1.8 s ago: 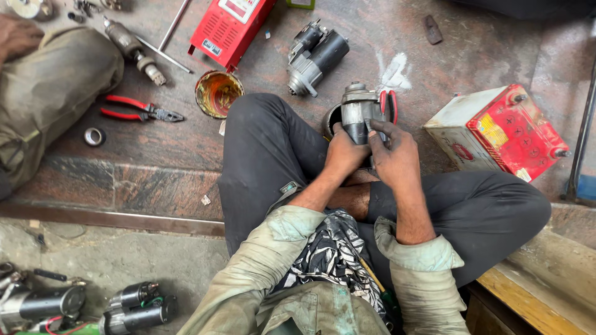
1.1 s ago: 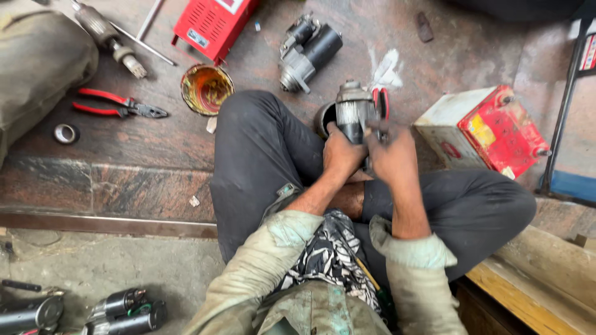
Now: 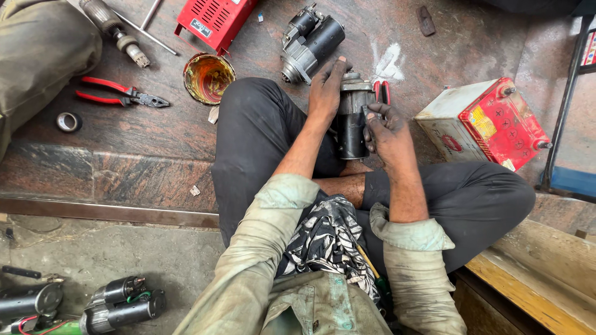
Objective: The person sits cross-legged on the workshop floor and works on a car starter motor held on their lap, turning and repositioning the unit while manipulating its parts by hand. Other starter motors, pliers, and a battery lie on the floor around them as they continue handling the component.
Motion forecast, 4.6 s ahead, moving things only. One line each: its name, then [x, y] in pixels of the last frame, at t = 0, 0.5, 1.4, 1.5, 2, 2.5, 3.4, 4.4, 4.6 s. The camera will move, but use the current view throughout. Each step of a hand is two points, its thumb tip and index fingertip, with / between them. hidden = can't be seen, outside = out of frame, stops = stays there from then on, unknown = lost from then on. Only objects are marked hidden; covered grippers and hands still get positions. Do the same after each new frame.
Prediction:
black and silver starter motor: [356, 115] [356, 124] [362, 120] [361, 122] [361, 120] [362, 123] [361, 125] stops
left hand: [342, 58]/[352, 68] [348, 66]/[362, 82] [346, 65]/[361, 77] [345, 63]/[363, 79] [348, 65]/[357, 76] [344, 66]/[364, 81] [346, 69]/[364, 84] [347, 68]/[363, 83] [351, 70]/[357, 83]
right hand: [368, 114]/[369, 106] [367, 114]/[366, 133] [367, 116]/[367, 132] [365, 113]/[365, 131] [367, 115]/[368, 130] [370, 114]/[370, 126] [375, 118]/[373, 131] [372, 113]/[370, 126] [369, 118]/[372, 131]

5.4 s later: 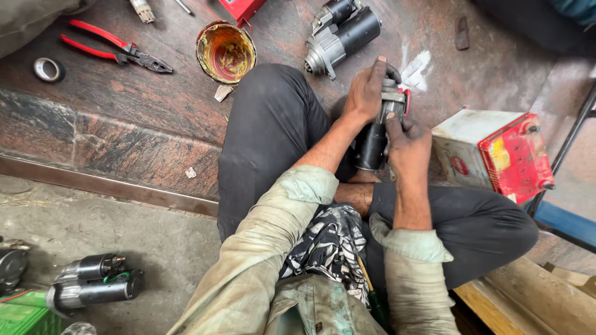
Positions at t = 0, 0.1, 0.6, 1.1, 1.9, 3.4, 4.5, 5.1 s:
black and silver starter motor: [381, 123] [379, 125] [380, 124] [378, 124] [378, 128] [375, 134] [369, 132] [372, 127]
small dark abrasive strip: hidden hidden hidden hidden [387, 183] [383, 178] [381, 169] [381, 177]
left hand: [379, 60]/[393, 82] [380, 61]/[392, 81] [376, 61]/[389, 80] [375, 63]/[387, 78] [385, 62]/[392, 82] [400, 61]/[396, 83] [373, 50]/[369, 57] [369, 50]/[375, 73]
right hand: [391, 115]/[386, 134] [390, 112]/[385, 130] [390, 116]/[388, 134] [391, 115]/[390, 131] [389, 129]/[384, 146] [385, 134]/[382, 151] [383, 116]/[376, 136] [386, 126]/[380, 143]

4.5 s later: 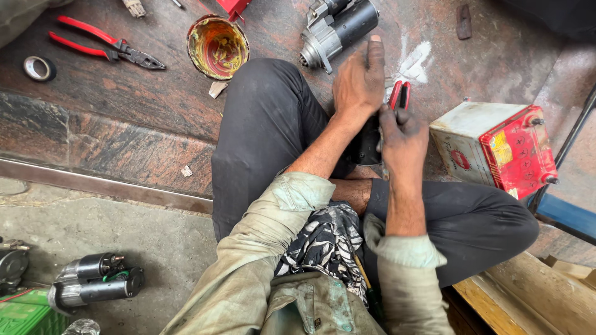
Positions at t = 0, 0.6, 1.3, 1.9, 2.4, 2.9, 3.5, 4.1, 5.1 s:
black and silver starter motor: [372, 126] [375, 120] [368, 115] [374, 112] [373, 116] [374, 103] [392, 102] [385, 106] [384, 110]
small dark abrasive strip: [384, 164] [385, 171] [378, 153] hidden hidden [373, 157] [396, 156] [383, 161] [381, 163]
left hand: [376, 39]/[372, 46] [372, 40]/[379, 64] [366, 44]/[379, 68] [372, 44]/[381, 68] [377, 41]/[388, 67] [363, 25]/[389, 55] [406, 55]/[400, 56] [384, 39]/[401, 62] [390, 45]/[392, 40]
right hand: [386, 109]/[379, 130] [390, 119]/[384, 136] [378, 112]/[372, 131] [382, 112]/[376, 128] [392, 103]/[384, 116] [381, 110]/[375, 128] [393, 105]/[391, 118] [384, 113]/[382, 129] [391, 109]/[393, 121]

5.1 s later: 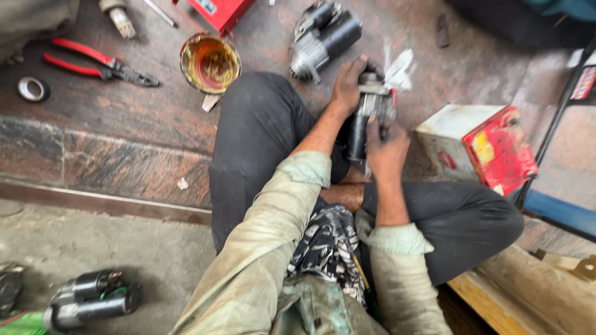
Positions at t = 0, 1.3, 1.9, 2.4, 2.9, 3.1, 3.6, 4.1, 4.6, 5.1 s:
black and silver starter motor: [368, 117] [370, 112] [369, 114] [369, 113] [355, 94] [349, 85] [355, 86] [359, 106] [350, 125] [361, 119]
small dark abrasive strip: [368, 167] [371, 166] hidden hidden hidden hidden hidden [379, 138] [365, 155] [378, 164]
left hand: [369, 57]/[370, 53] [367, 52]/[384, 68] [364, 45]/[375, 58] [365, 48]/[381, 65] [345, 61]/[318, 56] [353, 93]/[326, 78] [363, 93]/[334, 87] [372, 121]/[326, 99] [364, 138]/[321, 110] [374, 121]/[325, 92]
right hand: [373, 116]/[376, 127] [373, 116]/[375, 125] [371, 109]/[370, 121] [404, 109]/[397, 117] [389, 81]/[381, 92] [385, 72]/[379, 82] [391, 84]/[385, 91] [395, 106]/[385, 102] [377, 126]/[371, 127] [387, 150]/[379, 150]

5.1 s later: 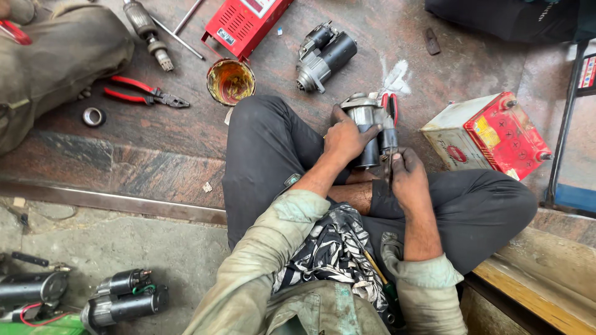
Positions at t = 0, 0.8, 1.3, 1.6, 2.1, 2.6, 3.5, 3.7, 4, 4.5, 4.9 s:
small dark abrasive strip: [388, 167] [389, 148] [381, 146] [376, 145] [381, 145] [381, 137] [382, 137] [381, 147] stops
left hand: [380, 128]/[332, 108] [367, 84]/[360, 87] [367, 134]/[353, 119] outside [374, 87]/[371, 79] [372, 98]/[370, 96] [372, 100]/[371, 97] [372, 98]/[371, 95] [372, 98]/[371, 97] [375, 98]/[371, 92] [374, 99]/[369, 88]
right hand: [395, 153]/[387, 154] [377, 141]/[377, 132] [370, 149]/[372, 134] [370, 148]/[371, 128] [376, 139]/[375, 126] [375, 136]/[373, 125] [373, 137]/[373, 128] [372, 137]/[373, 130] [374, 135]/[373, 127] stops

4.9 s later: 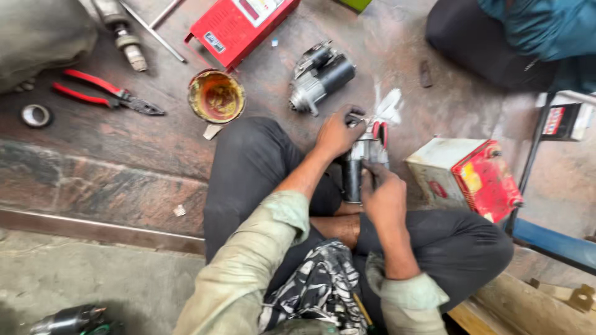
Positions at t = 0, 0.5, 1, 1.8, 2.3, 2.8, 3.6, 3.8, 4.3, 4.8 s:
black and silver starter motor: [361, 156] [358, 157] [358, 156] [362, 157] [359, 159] [359, 157] [350, 161] [350, 159] [345, 160] [345, 158]
small dark abrasive strip: [374, 180] hidden hidden hidden [374, 166] [374, 179] hidden hidden hidden [366, 161]
left hand: [365, 125]/[361, 113] [361, 120]/[358, 119] [353, 107]/[353, 117] [356, 104]/[356, 115] [355, 107]/[355, 115] [354, 108]/[355, 114] [346, 109]/[344, 113] [344, 111]/[341, 115] stops
right hand: [366, 164]/[368, 156] [364, 161]/[365, 155] [361, 161]/[363, 155] [355, 166]/[357, 157] [364, 164]/[366, 156] [363, 163]/[364, 156] stops

